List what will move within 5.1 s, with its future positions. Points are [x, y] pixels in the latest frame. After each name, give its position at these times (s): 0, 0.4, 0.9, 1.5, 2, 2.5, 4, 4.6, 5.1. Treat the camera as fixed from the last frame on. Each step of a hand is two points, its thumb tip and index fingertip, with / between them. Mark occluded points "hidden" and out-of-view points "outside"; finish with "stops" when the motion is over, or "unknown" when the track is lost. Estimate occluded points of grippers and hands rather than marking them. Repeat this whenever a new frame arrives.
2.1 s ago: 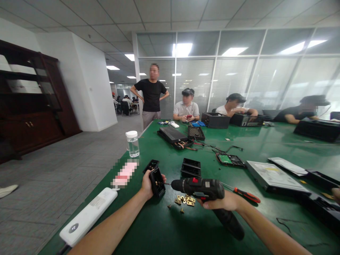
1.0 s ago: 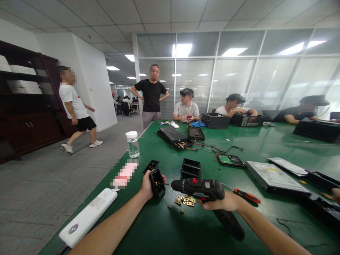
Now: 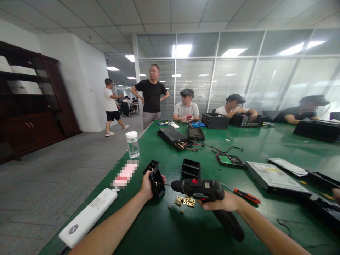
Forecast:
right hand: [209, 208]/[202, 206] [209, 208]/[202, 206] [209, 208]/[202, 205] [210, 209]/[199, 203] [209, 208]/[198, 199] [209, 207]/[200, 202] [209, 208]/[200, 202] [209, 208]/[200, 200] [211, 211]/[199, 207]

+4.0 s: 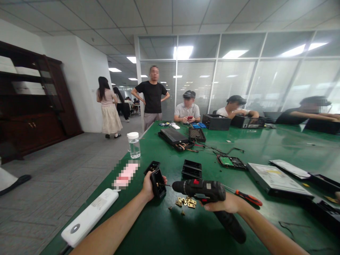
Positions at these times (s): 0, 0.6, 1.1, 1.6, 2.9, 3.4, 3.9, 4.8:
right hand: [211, 209]/[201, 203] [211, 209]/[201, 201] [212, 212]/[201, 208] stops

